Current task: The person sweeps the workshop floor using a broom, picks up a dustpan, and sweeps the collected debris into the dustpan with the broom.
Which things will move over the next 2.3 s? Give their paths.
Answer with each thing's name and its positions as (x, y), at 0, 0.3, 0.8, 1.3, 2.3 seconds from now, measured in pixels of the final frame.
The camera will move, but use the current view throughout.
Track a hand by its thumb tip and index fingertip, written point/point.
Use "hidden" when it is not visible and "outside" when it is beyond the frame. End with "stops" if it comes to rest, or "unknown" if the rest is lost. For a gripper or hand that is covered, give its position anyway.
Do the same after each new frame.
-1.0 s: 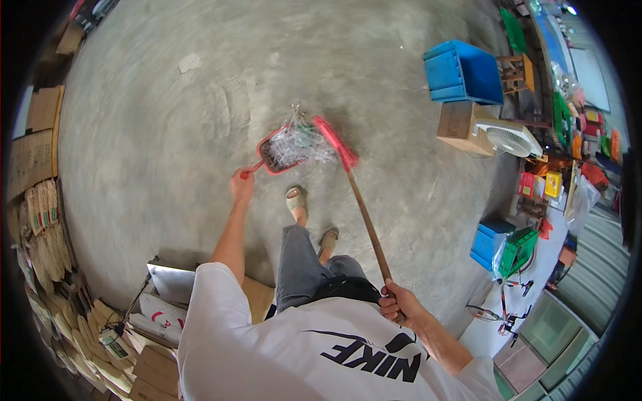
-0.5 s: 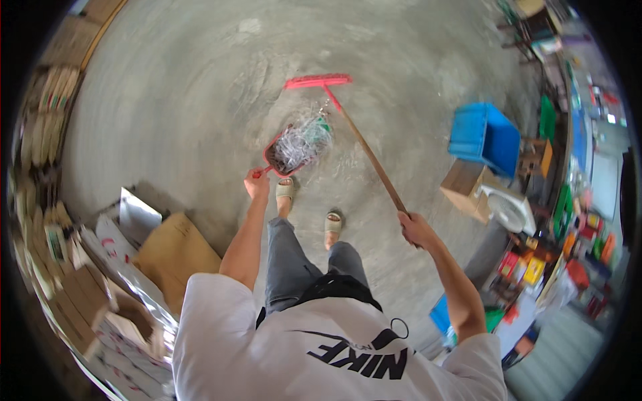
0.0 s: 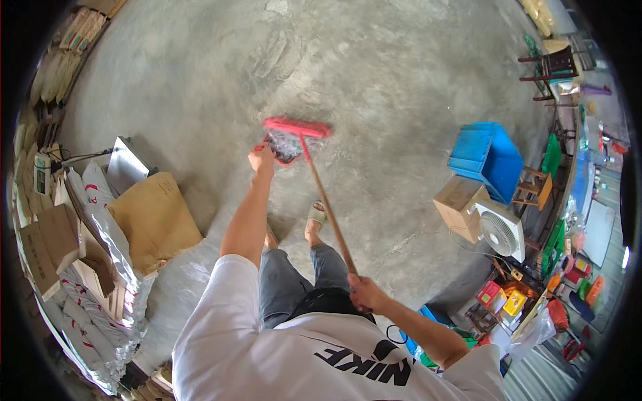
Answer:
red broom with wooden handle: (322, 190) (311, 211) (235, 261) (153, 344) (201, 306)
red long-handled dustpan: (284, 149) (271, 160) (153, 236) (100, 342) (106, 330)
clump of shredded plastic debris: (286, 143) (268, 159) (141, 257) (102, 366) hidden
left hand: (266, 146)/(266, 145) (247, 161)/(245, 160) (141, 254)/(140, 253) (95, 355)/(93, 355) (143, 339)/(140, 337)
right hand: (350, 276)/(353, 288) (342, 293)/(347, 306) (343, 329)/(355, 336) (249, 355)/(264, 356) (367, 332)/(379, 335)

